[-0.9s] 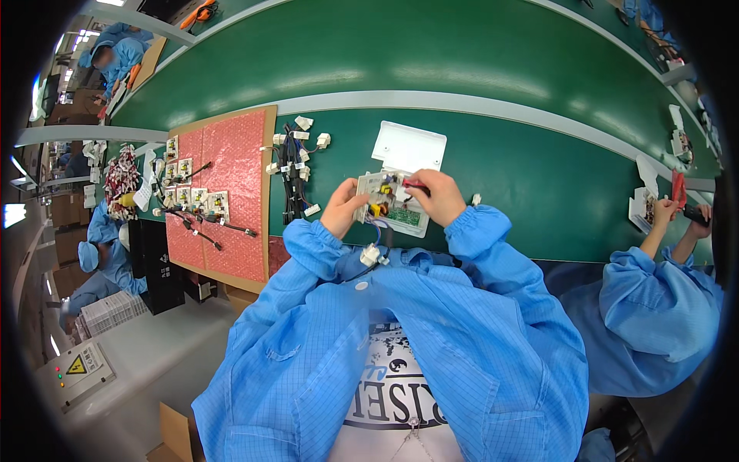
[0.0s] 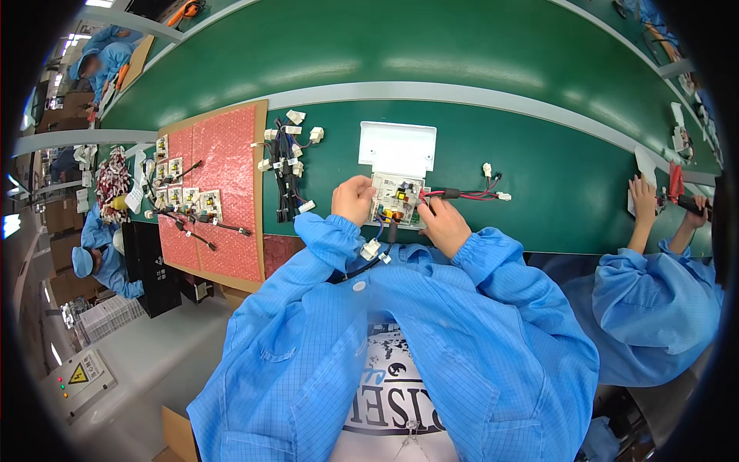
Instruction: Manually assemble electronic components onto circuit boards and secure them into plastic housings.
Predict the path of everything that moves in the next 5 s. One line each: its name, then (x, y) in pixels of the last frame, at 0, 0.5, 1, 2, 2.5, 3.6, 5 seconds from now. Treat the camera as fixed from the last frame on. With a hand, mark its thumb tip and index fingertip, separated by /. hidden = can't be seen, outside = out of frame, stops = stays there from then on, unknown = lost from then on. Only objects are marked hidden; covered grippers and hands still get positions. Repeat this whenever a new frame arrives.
left hand: (373, 191)/(371, 188) (373, 195)/(373, 191) (377, 210)/(390, 191) (368, 216)/(390, 181) (381, 228)/(391, 218) (393, 189)/(372, 184) (393, 192)/(377, 180)
right hand: (426, 230)/(422, 210) (425, 233)/(422, 214) (436, 229)/(431, 209) (437, 229)/(432, 209) (437, 230)/(431, 211) (437, 227)/(427, 200) (415, 232)/(396, 206)

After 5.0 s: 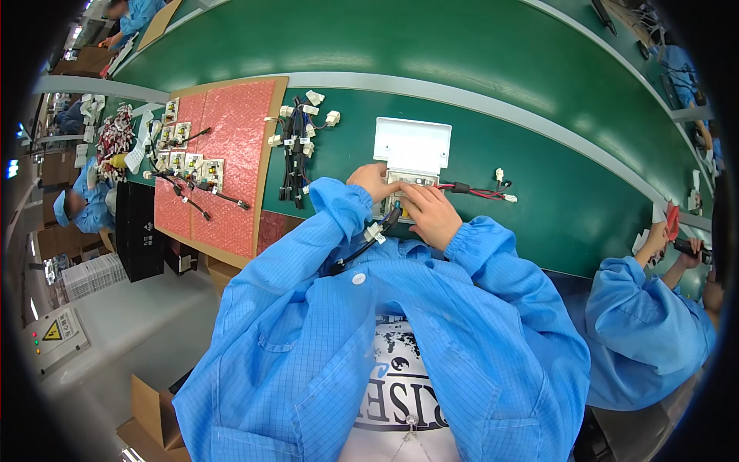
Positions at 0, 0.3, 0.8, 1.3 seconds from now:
right hand: (416, 227)/(402, 198) (416, 217)/(400, 190) (419, 222)/(412, 200) (433, 206)/(445, 193)

